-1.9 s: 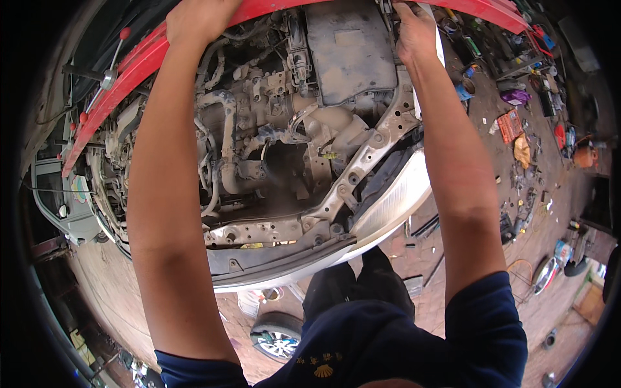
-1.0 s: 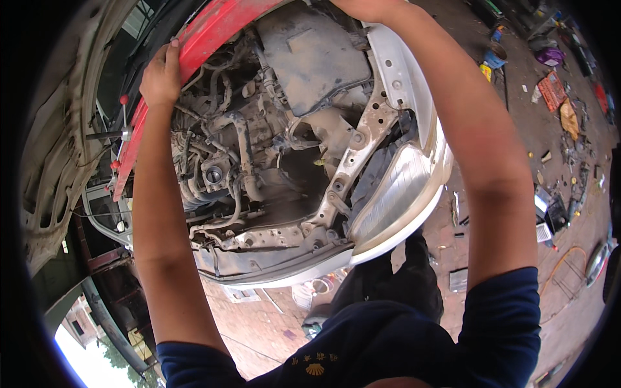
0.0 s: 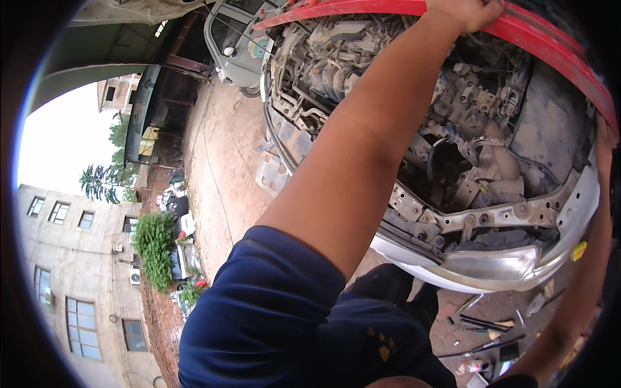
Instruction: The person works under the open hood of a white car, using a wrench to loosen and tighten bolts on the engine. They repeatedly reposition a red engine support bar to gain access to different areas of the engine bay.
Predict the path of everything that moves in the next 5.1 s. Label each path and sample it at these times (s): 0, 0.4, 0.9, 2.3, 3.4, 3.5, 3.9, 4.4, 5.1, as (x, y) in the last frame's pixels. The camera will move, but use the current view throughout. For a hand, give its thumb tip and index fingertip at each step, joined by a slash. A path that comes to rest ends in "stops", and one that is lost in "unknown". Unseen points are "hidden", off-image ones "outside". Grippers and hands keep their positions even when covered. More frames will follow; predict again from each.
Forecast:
red engine support bar: (466, 12) (474, 26) (494, 26) (464, 10) stops
right hand: (599, 111)/(598, 103) (599, 109)/(596, 101) (565, 178)/(570, 186) (551, 189)/(562, 195) (472, 288)/(475, 295) (460, 289)/(465, 294) (451, 312)/(456, 317) (538, 283)/(553, 273) (542, 20)/(544, 16)

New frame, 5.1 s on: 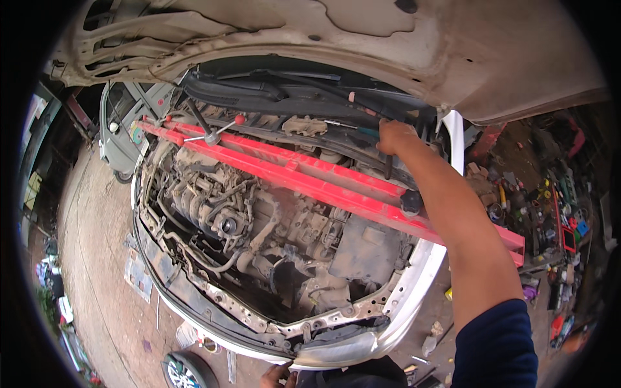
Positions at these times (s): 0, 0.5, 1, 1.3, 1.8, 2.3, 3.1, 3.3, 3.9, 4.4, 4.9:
ratchet wrench with teal socket extension: (369, 132) (416, 121) (429, 346) (452, 332) (430, 299) (335, 337) (335, 269) (349, 239) (362, 222) (352, 209) (351, 211)
left hand: (293, 374)/(291, 364) (289, 349)/(289, 338) (343, 356)/(351, 343) (351, 340)/(357, 324) (382, 293)/(383, 282) (340, 309)/(354, 308) (336, 279)/(347, 255) (354, 246)/(358, 233) (367, 231)/(370, 218) (365, 189)/(363, 186) (347, 206)/(349, 213)
right hand: (381, 143)/(386, 136) (431, 126)/(432, 128) (445, 373)/(450, 343) (463, 343)/(461, 335) (443, 311)/(439, 303) (338, 365)/(344, 348) (310, 304)/(313, 301) (321, 275)/(317, 280) (326, 243)/(316, 246) (316, 223)/(309, 222) (309, 242)/(314, 232)

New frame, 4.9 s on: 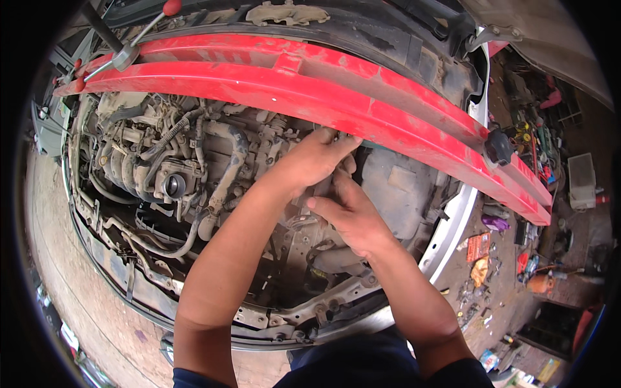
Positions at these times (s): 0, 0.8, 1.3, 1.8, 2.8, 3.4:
left hand: (356, 136)/(354, 145) (341, 125)/(339, 137) (333, 103)/(326, 125) (348, 121)/(341, 141) (342, 144)/(345, 132) (334, 140)/(333, 133)
right hand: (308, 200)/(308, 180) (419, 242)/(422, 237) (421, 241)/(423, 236) (425, 235)/(429, 227) (456, 187)/(451, 171) (450, 182)/(439, 171)

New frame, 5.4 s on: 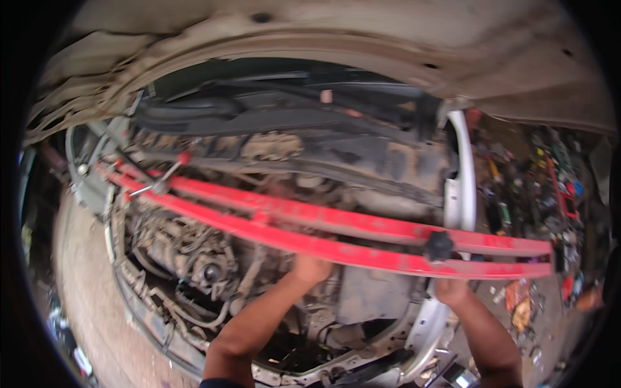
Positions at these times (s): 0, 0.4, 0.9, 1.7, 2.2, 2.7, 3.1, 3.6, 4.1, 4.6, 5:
ratchet wrench with teal socket extension: hidden (322, 243) (313, 239) (301, 233) (316, 240) (299, 237) (300, 235) (301, 233) (303, 231) (241, 249) (247, 253)
left hand: (334, 242)/(334, 234) (307, 223)/(308, 216) (292, 229)/(291, 210) (277, 222)/(278, 204) (291, 230)/(290, 214) (281, 225)/(282, 210) (293, 233)/(292, 220) (269, 226)/(268, 213) (288, 232)/(285, 216) (267, 232)/(268, 223) (300, 236)/(300, 223)
right hand: (434, 268)/(426, 262) (415, 269)/(410, 260) (414, 269)/(412, 259) (412, 268)/(410, 259) (414, 270)/(412, 260) stops

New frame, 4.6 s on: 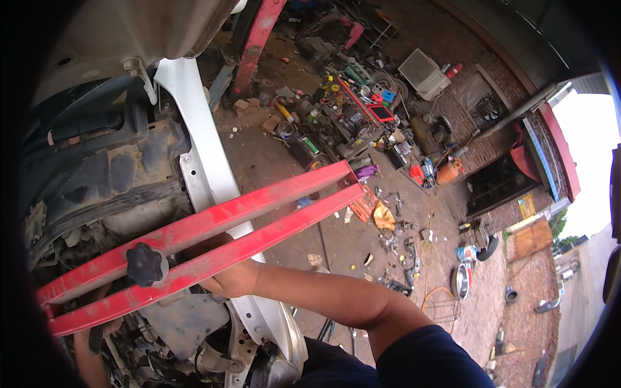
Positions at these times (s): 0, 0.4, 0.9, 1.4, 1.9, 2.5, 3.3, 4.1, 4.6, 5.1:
ratchet wrench with teal socket extension: (97, 335) (97, 337) (96, 342) (91, 333) (87, 335) (83, 337) hidden (136, 341) (115, 294) outside
left hand: (99, 303)/(94, 292) (112, 292)/(105, 278) (99, 291)/(113, 289) (101, 295)/(116, 306) (107, 296)/(116, 304) (88, 290)/(100, 299) (110, 282)/(108, 276) (113, 285)/(111, 276) (100, 289)/(112, 307) outside
right hand: (193, 275)/(183, 267) (196, 276)/(186, 266) (201, 269)/(194, 263) (212, 260)/(200, 259) (199, 269)/(193, 262) (201, 270)/(193, 262) (232, 235)/(216, 231) (235, 231)/(217, 229) (213, 228)/(200, 226) outside

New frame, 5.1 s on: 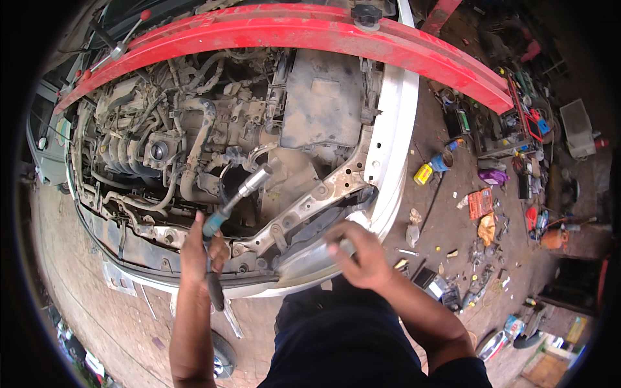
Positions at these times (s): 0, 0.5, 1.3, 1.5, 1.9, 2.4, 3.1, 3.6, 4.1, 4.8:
ratchet wrench with teal socket extension: (214, 223) (228, 320) (174, 366) (148, 356) (100, 320) (70, 188) (78, 122) (83, 104) stops
left hand: (195, 214)/(213, 231) (218, 342)/(229, 322) (166, 369)/(174, 363) (147, 361)/(152, 360) (99, 323)/(107, 328) (40, 218)/(46, 221) (67, 95)/(68, 93) stops
right hand: (331, 246)/(330, 235) (265, 348)/(255, 321) (177, 370)/(175, 361) (150, 359)/(148, 352) (97, 318)/(97, 312) (68, 190)/(74, 198) (78, 122)/(81, 130) (84, 102)/(86, 108) stops

